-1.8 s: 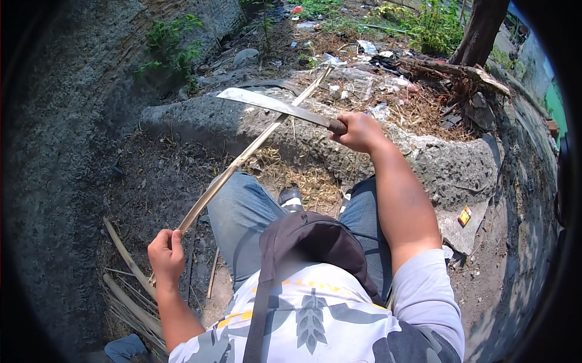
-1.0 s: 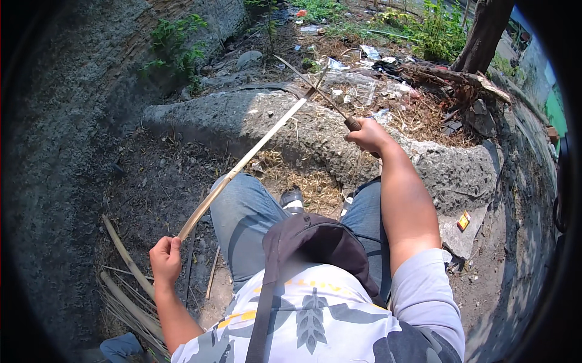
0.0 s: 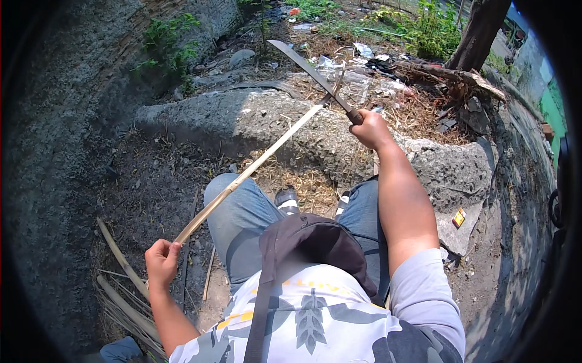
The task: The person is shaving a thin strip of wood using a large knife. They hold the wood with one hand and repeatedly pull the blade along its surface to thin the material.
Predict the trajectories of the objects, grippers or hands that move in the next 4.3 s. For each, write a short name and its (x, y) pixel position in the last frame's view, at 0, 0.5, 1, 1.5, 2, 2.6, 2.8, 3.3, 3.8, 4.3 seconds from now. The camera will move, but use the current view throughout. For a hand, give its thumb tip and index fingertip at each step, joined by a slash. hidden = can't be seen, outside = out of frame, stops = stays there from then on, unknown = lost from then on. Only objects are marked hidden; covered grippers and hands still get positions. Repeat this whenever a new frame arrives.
large machete with wooden handle: (321, 82) (281, 139) (309, 84) (291, 98) (317, 82) (326, 76) (312, 83) (314, 89) (273, 129) (316, 79)
long thin bamboo strip: (248, 172) (241, 172) (241, 172) (246, 167) (239, 169) (250, 175) (245, 176) (222, 171) (233, 171) (227, 162)
left hand: (176, 242)/(173, 253) (172, 239)/(167, 250) (177, 245)/(171, 256) (184, 242)/(183, 256) (169, 241)/(162, 258) (173, 250)/(166, 265) (167, 248)/(162, 263) (141, 245)/(137, 256) (157, 244)/(153, 252) (160, 252)/(160, 260)
right hand: (353, 128)/(354, 122) (342, 147)/(337, 139) (356, 120)/(356, 117) (343, 129)/(343, 124) (354, 124)/(354, 117) (354, 123)/(354, 118) (355, 127)/(354, 119) (334, 137)/(337, 136) (339, 133)/(338, 128) (336, 131)/(340, 129)

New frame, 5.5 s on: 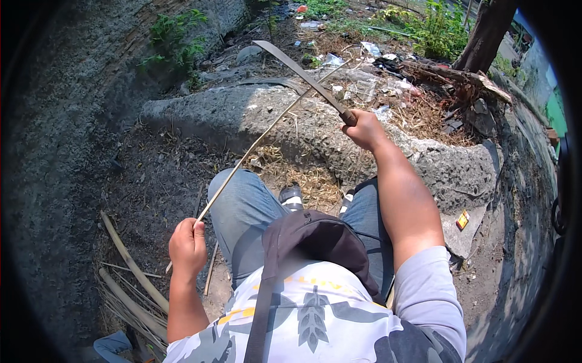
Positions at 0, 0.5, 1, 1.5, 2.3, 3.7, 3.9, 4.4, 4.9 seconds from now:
large machete with wooden handle: (309, 81) (290, 98) (277, 109) (283, 114) (277, 120) (267, 146) (321, 81) (297, 94) (265, 143)
long thin bamboo strip: (247, 154) (249, 155) (248, 146) (261, 156) (270, 157) (263, 167) (255, 159) (253, 149) (245, 143)
left hand: (199, 221)/(198, 225) (213, 210)/(211, 217) (214, 204)/(212, 210) (219, 210)/(216, 215) (227, 213)/(227, 220) (216, 225)/(215, 231) (202, 234)/(201, 239) (198, 236)/(200, 243) (190, 240)/(192, 253)
right hand: (343, 129)/(343, 121) (340, 134)/(342, 128) (334, 136)/(336, 131) (336, 140)/(339, 133) (332, 146)/(336, 137) (333, 148)/(331, 140) (353, 127)/(353, 120) (343, 133)/(346, 126) (333, 140)/(333, 133)

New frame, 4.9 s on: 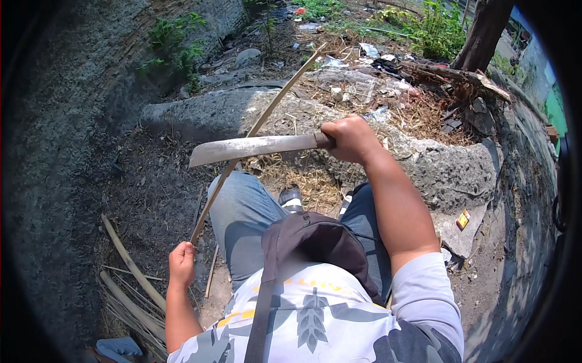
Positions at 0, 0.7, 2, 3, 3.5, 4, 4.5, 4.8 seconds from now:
large machete with wooden handle: (264, 145) (268, 146) (315, 83) (294, 86) (382, 74) (380, 51) (331, 71) (322, 62)
long thin bamboo strip: (244, 145) (253, 167) (236, 161) (238, 151) (233, 161) (231, 148) (259, 172) (257, 168)
left hand: (190, 243)/(192, 256) (193, 247)/(194, 261) (173, 253)/(176, 268) (180, 245)/(187, 263) (164, 265)/(168, 280) (171, 250)/(177, 267) (187, 258)/(191, 277) (193, 259)/(197, 277)
right hand: (331, 142)/(331, 134) (337, 143)/(335, 138) (346, 133)/(353, 129) (352, 115)/(354, 112) (377, 115)/(380, 115) (374, 109)/(376, 109) (366, 116)/(367, 112) (358, 114)/(361, 110)

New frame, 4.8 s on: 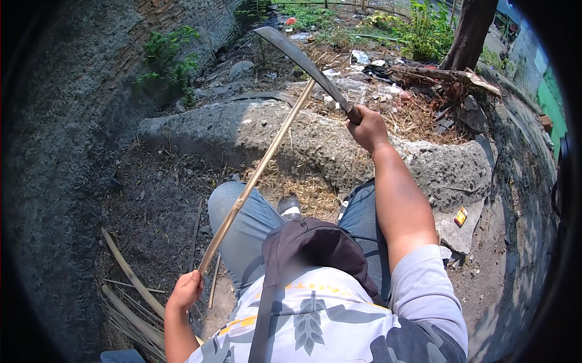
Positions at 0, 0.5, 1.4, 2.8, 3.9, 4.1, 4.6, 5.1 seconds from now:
large machete with wooden handle: (314, 73) (318, 74) (295, 89) (263, 140) (312, 67) (286, 87) (279, 120) (284, 107)
long thin bamboo strip: (256, 178) (272, 189) (281, 191) (248, 165) (245, 193) (246, 192) (249, 187) (244, 189)
left hand: (197, 268)/(200, 286) (197, 272)/(200, 291) (241, 259)/(224, 247) (212, 238)/(210, 252) (215, 245)/(209, 256) (216, 246)/(209, 255) (216, 244)/(212, 248) (218, 247)/(216, 253)
right hand: (351, 121)/(353, 117) (350, 123)/(353, 120) (324, 140)/(330, 136) (331, 145)/(330, 140) (330, 124)/(338, 123) (326, 132)/(335, 128) (335, 141)/(336, 134) (335, 137)/(339, 132)

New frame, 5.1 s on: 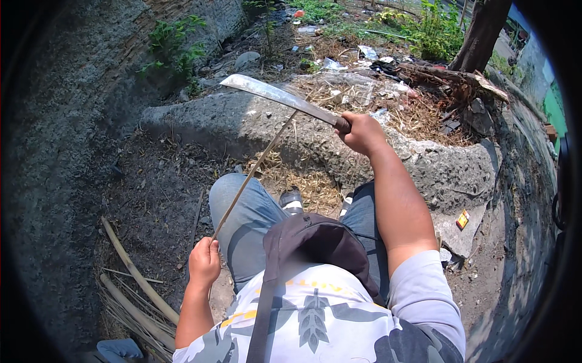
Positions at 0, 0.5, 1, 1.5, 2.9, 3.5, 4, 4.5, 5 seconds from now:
large machete with wooden handle: (289, 100) (315, 86) (320, 71) (296, 90) (262, 141) (276, 113) (268, 138) (277, 123) (277, 126)
long thin bamboo strip: (246, 181) (245, 178) (238, 170) (250, 175) (255, 177) (260, 173) (254, 173) stops
left hand: (217, 240)/(215, 246) (211, 244)/(210, 250) (212, 236)/(213, 246) (220, 234)/(221, 242) (235, 210)/(230, 220) (245, 196)/(243, 204) (237, 197)/(234, 204) (236, 199)/(233, 207) (230, 203)/(227, 208)
right hand: (339, 132)/(345, 127) (351, 128)/(353, 123) (342, 123)/(350, 122) (340, 131)/(345, 127) (332, 153)/(323, 145) (338, 139)/(330, 132) (336, 149)/(331, 142) stops

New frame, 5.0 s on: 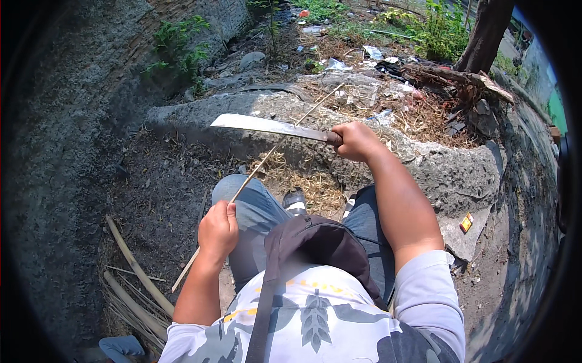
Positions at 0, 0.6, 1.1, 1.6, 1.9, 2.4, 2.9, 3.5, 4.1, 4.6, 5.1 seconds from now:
large machete with wooden handle: (278, 128) (270, 133) (275, 131) (280, 125) (275, 120) (259, 165) (279, 130) (270, 127) (268, 130) (258, 150) (267, 123)
long thin bamboo strip: (252, 175) (254, 179) (248, 178) (242, 180) (241, 179) (250, 183) (233, 183) (225, 186) (218, 187) (226, 187) (215, 187)
left hand: (231, 205)/(228, 210) (234, 211)/(232, 214) (229, 212)/(226, 216) (221, 213)/(221, 216) (222, 214)/(221, 217) (230, 212)/(229, 215) (211, 219)/(212, 223) (207, 218)/(209, 223) (201, 220)/(204, 227) (208, 218)/(212, 226) (194, 223)/(197, 230)
right hand: (341, 148)/(333, 141) (335, 151)/(331, 143) (339, 150)/(333, 144) (342, 146)/(337, 139) (327, 147)/(330, 140) (312, 163)/(321, 152) (334, 148)/(340, 136) (312, 151)/(327, 141) (314, 147)/(325, 137) (305, 159)/(321, 154) (307, 142)/(324, 140)

